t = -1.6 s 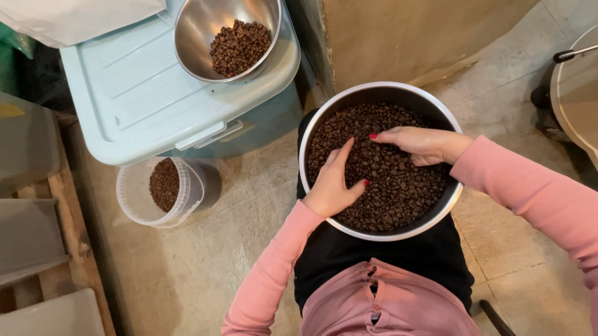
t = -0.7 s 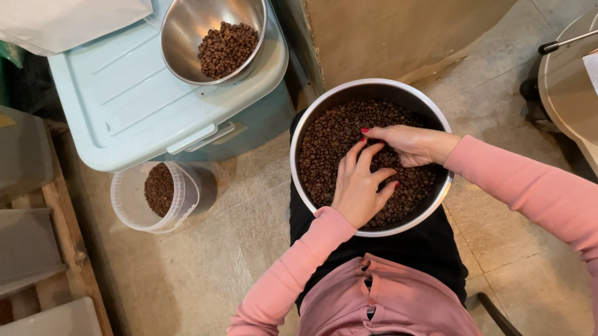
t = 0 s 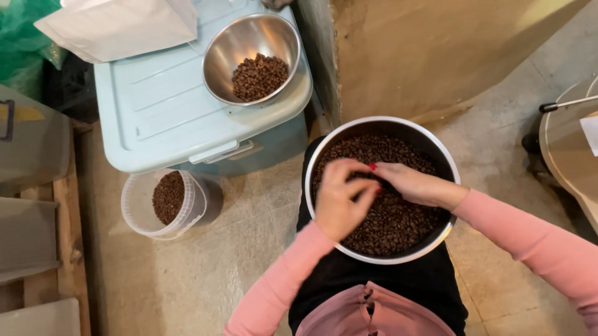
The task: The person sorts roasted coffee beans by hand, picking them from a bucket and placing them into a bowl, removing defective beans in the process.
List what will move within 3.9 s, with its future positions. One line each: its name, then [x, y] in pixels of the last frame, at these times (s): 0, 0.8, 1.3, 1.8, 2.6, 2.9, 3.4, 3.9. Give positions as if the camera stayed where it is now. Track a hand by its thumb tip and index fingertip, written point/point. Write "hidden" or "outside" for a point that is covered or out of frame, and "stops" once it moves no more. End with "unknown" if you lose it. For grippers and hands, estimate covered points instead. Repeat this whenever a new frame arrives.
large metal pot of roasted coffee beans: [382, 189] [393, 174] stops
left hand: [375, 185]/[373, 187] [239, 71]/[239, 75] [234, 74]/[237, 75] [252, 71]/[258, 64] [367, 148]/[351, 158] [358, 146]/[353, 162] [351, 148]/[346, 163] [352, 146]/[345, 162]
right hand: [369, 165]/[365, 169] [393, 252]/[384, 244] [382, 264]/[377, 241] [369, 231]/[367, 220] [385, 176]/[389, 159] [373, 188]/[381, 163] [387, 191]/[379, 168] [387, 184]/[382, 162]

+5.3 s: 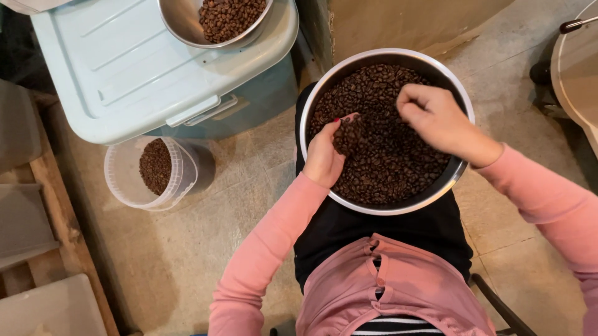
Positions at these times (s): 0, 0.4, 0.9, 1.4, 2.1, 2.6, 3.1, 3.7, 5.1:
left hand: [339, 118]/[354, 113] [337, 141]/[352, 136] [342, 120]/[362, 120] [340, 116]/[357, 117] [348, 102]/[341, 120] [345, 106]/[343, 123] [346, 107]/[345, 122] [342, 114]/[355, 116] [365, 128]/[352, 140]
right hand: [405, 109]/[401, 116] [439, 103]/[422, 105] [435, 126]/[418, 133] [423, 130]/[408, 121] [399, 166]/[390, 158] [417, 127]/[412, 118] [419, 126]/[414, 119] [419, 129]/[411, 121] [380, 169]/[373, 163]

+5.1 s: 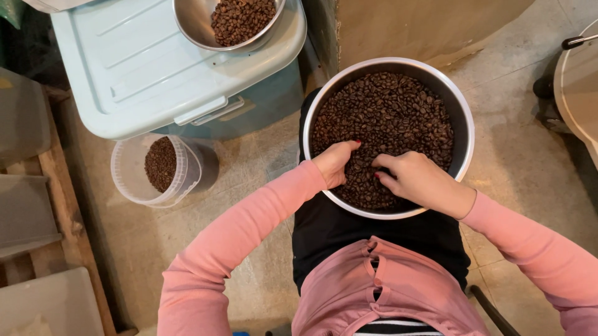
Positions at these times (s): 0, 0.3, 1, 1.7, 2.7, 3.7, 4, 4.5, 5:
left hand: [368, 133]/[355, 145] [359, 146]/[370, 151] [358, 126]/[349, 135] [347, 130]/[361, 133] [351, 120]/[346, 132] [350, 117]/[344, 132] [345, 114]/[342, 129] stops
right hand: [382, 174]/[375, 168] [369, 175]/[364, 171] [394, 175]/[386, 187] [443, 133]/[444, 130] [423, 119]/[414, 126] [397, 115]/[392, 113] [415, 110]/[403, 119] [379, 122]/[367, 119] [371, 123]/[367, 120]

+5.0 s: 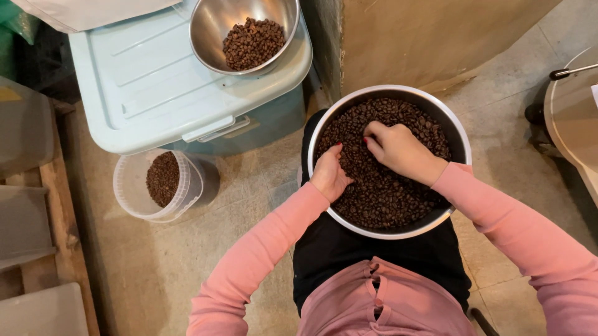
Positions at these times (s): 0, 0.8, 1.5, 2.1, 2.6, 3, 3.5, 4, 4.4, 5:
left hand: [343, 132]/[341, 144] [345, 133]/[340, 147] [345, 136]/[342, 149] [338, 149]/[355, 148] [340, 142]/[345, 147] [344, 146]/[346, 149] stops
right hand: [371, 139]/[367, 137] [378, 171]/[369, 167] [376, 163]/[370, 163] [230, 23]/[233, 27] [285, 105]/[280, 88] [386, 132]/[391, 114] [381, 132]/[384, 113] [379, 137]/[384, 115] stops

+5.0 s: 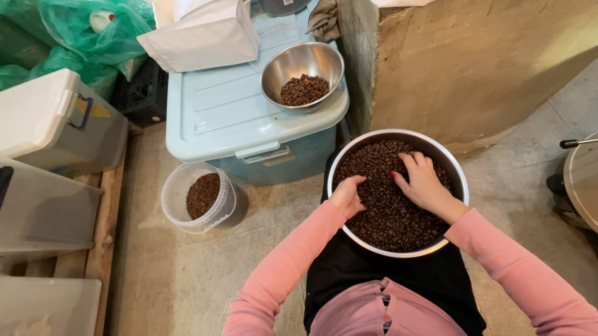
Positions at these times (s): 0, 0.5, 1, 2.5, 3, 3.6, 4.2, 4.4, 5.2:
left hand: [367, 172]/[364, 176] [361, 169]/[370, 174] [355, 167]/[366, 175] [365, 164]/[371, 172] [365, 166]/[370, 173] [365, 164]/[369, 173] [365, 163]/[367, 173] [365, 164]/[368, 174] [360, 175]/[370, 180]
right hand: [395, 172]/[400, 156] [383, 177]/[390, 162] [372, 200]/[362, 185] [427, 175]/[425, 170] [404, 187]/[396, 186] [402, 173]/[402, 178] [387, 199]/[378, 199] [385, 199]/[377, 200] [317, 70]/[314, 78]

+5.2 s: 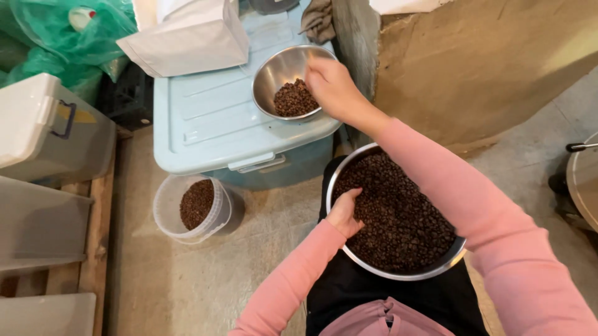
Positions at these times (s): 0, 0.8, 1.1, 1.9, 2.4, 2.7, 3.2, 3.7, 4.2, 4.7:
left hand: [359, 188]/[369, 191] [367, 189]/[370, 193] [370, 192]/[372, 195] [371, 193]/[374, 196] [371, 192]/[373, 195] [371, 193]/[373, 195] [370, 182]/[373, 189] [376, 177]/[367, 189] [371, 179]/[370, 187] [367, 179]/[369, 187]
right hand: [313, 84]/[310, 92] [386, 165]/[389, 160] [387, 163]/[391, 164] [387, 163]/[391, 165] [391, 170]/[396, 174] [392, 170]/[397, 174] [408, 168]/[405, 159] [400, 175]/[389, 172] [397, 181]/[383, 174] [389, 205]/[381, 199]

